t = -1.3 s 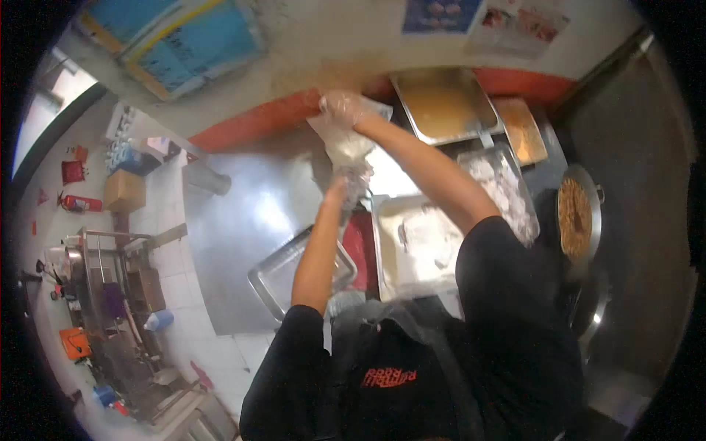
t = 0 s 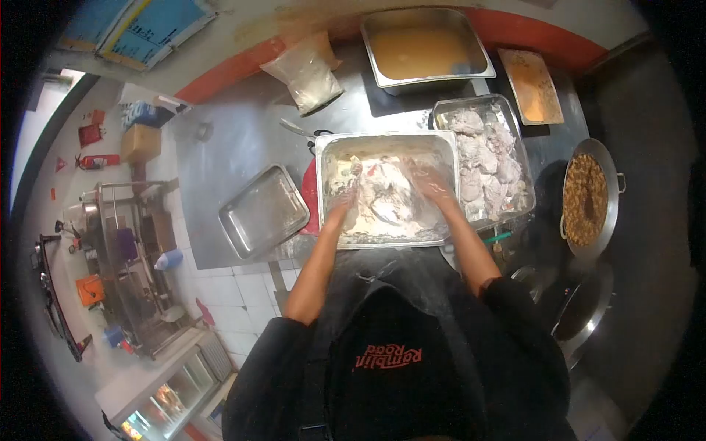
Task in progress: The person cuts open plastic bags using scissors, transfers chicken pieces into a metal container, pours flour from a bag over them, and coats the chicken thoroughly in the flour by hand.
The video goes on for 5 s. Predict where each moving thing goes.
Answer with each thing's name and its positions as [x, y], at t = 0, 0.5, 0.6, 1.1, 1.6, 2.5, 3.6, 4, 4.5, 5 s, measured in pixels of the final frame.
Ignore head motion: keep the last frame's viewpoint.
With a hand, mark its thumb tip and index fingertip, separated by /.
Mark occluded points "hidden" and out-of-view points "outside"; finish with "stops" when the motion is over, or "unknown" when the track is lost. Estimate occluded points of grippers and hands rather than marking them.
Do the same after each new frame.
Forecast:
left hand: [357, 191]/[360, 182] [377, 199]/[381, 182] [372, 186]/[380, 176] [368, 198]/[367, 186] [374, 181]/[378, 170] [366, 175]/[372, 167] [386, 174]/[388, 160] [376, 200]/[380, 191] [374, 179]/[379, 176] [364, 212]/[369, 205]
right hand: [400, 168]/[404, 169] [395, 188]/[398, 184] [398, 178]/[400, 182] [398, 186]/[406, 185] [406, 168]/[413, 175] [409, 194]/[413, 183] [402, 165]/[408, 164] [386, 202]/[396, 192] [383, 175]/[390, 179] [402, 211]/[413, 207]

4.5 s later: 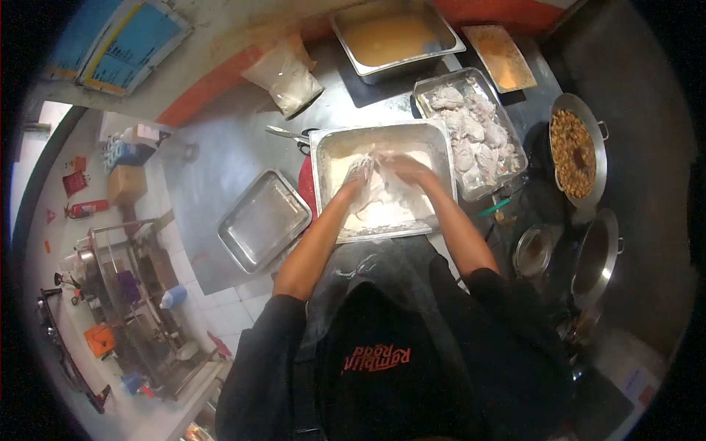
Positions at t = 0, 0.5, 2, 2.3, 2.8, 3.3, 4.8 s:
floured chicken piece: hidden [415, 185] [475, 120] [471, 124] [471, 124] [471, 124] hidden
floured chicken piece: hidden hidden hidden hidden [408, 182] [394, 171] [438, 152]
floured chicken piece: hidden [357, 185] [350, 188] [353, 195] [358, 185] [360, 186] [343, 176]
left hand: [369, 165]/[373, 163] [367, 195]/[370, 189] [363, 194]/[364, 187] [371, 199]/[370, 192] [366, 192]/[373, 190] [370, 201]/[369, 190] [356, 176]/[354, 170]
right hand: [380, 154]/[385, 161] [404, 187]/[413, 183] [471, 121]/[477, 120] [407, 174]/[420, 172] [401, 195]/[410, 173] [390, 177]/[407, 160] [456, 137]/[453, 130]

